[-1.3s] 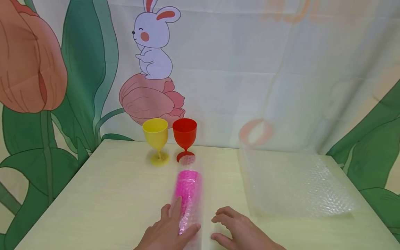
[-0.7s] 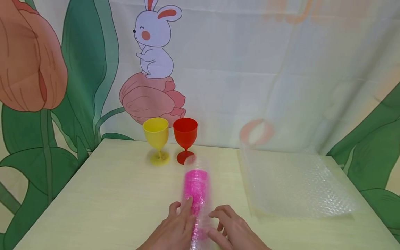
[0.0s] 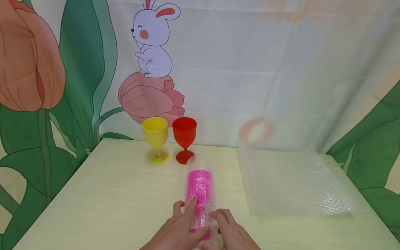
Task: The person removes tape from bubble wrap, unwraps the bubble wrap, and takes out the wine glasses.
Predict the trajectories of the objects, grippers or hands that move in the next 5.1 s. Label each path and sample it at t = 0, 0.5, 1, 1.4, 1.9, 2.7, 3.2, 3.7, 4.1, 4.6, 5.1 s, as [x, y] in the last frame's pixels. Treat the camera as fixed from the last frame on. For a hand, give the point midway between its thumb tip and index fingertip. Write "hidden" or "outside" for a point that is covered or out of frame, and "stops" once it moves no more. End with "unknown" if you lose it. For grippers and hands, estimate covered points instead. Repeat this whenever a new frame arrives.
pink plastic wine glass: [199, 198] [199, 198] [202, 198] [203, 199] [204, 200] [207, 201] [207, 200] stops
clear bubble wrap sheet: [201, 203] [200, 204] [203, 204] [203, 204] [205, 205] [207, 205] stops
left hand: [200, 205] [198, 205] [201, 198] [199, 197] [201, 196] [204, 197] [203, 195] [205, 193] [203, 194] [205, 195] [208, 195]
right hand: [197, 219] [205, 217] [209, 214] [213, 209] [207, 208] [206, 205] [205, 205] [208, 203] [205, 206] [209, 204] [208, 202]

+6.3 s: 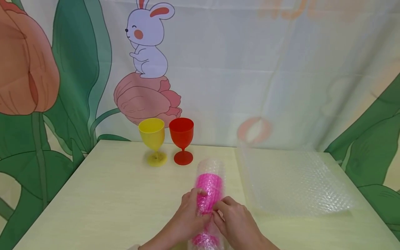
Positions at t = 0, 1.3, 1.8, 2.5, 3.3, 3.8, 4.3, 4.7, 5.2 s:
left hand: [204, 196] [202, 190] [200, 186] [202, 187] [202, 185] [203, 181] stops
right hand: [206, 203] [215, 198] [222, 196] [225, 184] [215, 189] [215, 189] [212, 188] [215, 186] [215, 184]

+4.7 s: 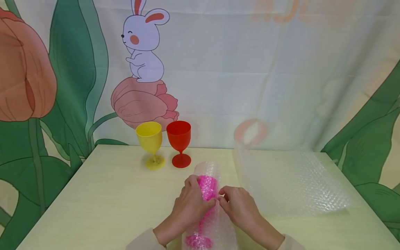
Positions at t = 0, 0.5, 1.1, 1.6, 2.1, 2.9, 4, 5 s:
pink plastic wine glass: [204, 202] [204, 203] [205, 202] [203, 202] [200, 202] [196, 201] [189, 201] [180, 199]
clear bubble wrap sheet: [208, 209] [208, 210] [208, 210] [206, 210] [204, 210] [203, 209] [202, 212] [199, 210]
left hand: [202, 183] [204, 184] [203, 184] [202, 182] [199, 181] [203, 183] [193, 181] [191, 185]
right hand: [213, 188] [213, 187] [216, 186] [215, 185] [214, 183] [215, 181] [218, 194] [219, 197]

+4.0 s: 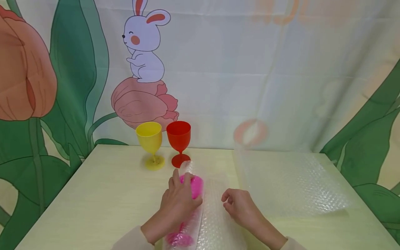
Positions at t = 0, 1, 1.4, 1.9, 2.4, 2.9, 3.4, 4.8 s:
pink plastic wine glass: [189, 201] [180, 200] [176, 199] [173, 199] [169, 199] [164, 199] [159, 199] [148, 198]
clear bubble wrap sheet: [201, 212] [198, 211] [196, 211] [194, 211] [191, 211] [189, 212] [186, 212] [181, 212]
left hand: [192, 182] [190, 185] [183, 184] [179, 183] [175, 184] [171, 185] [165, 184] [151, 186]

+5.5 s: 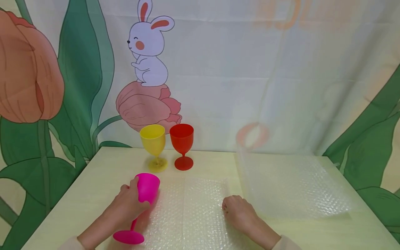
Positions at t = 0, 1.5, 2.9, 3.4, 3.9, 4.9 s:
pink plastic wine glass: [143, 199] [130, 200] [127, 208] [127, 207] [124, 211] [118, 210]
left hand: [143, 184] [136, 183] [135, 191] [134, 190] [130, 193] [126, 194]

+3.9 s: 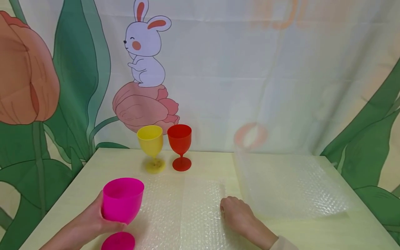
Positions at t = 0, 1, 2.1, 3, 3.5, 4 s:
pink plastic wine glass: [121, 213] [116, 213] [120, 198] [122, 181] [124, 171] [124, 165]
left hand: [128, 195] [123, 196] [128, 185] [131, 170] [131, 160] [131, 155]

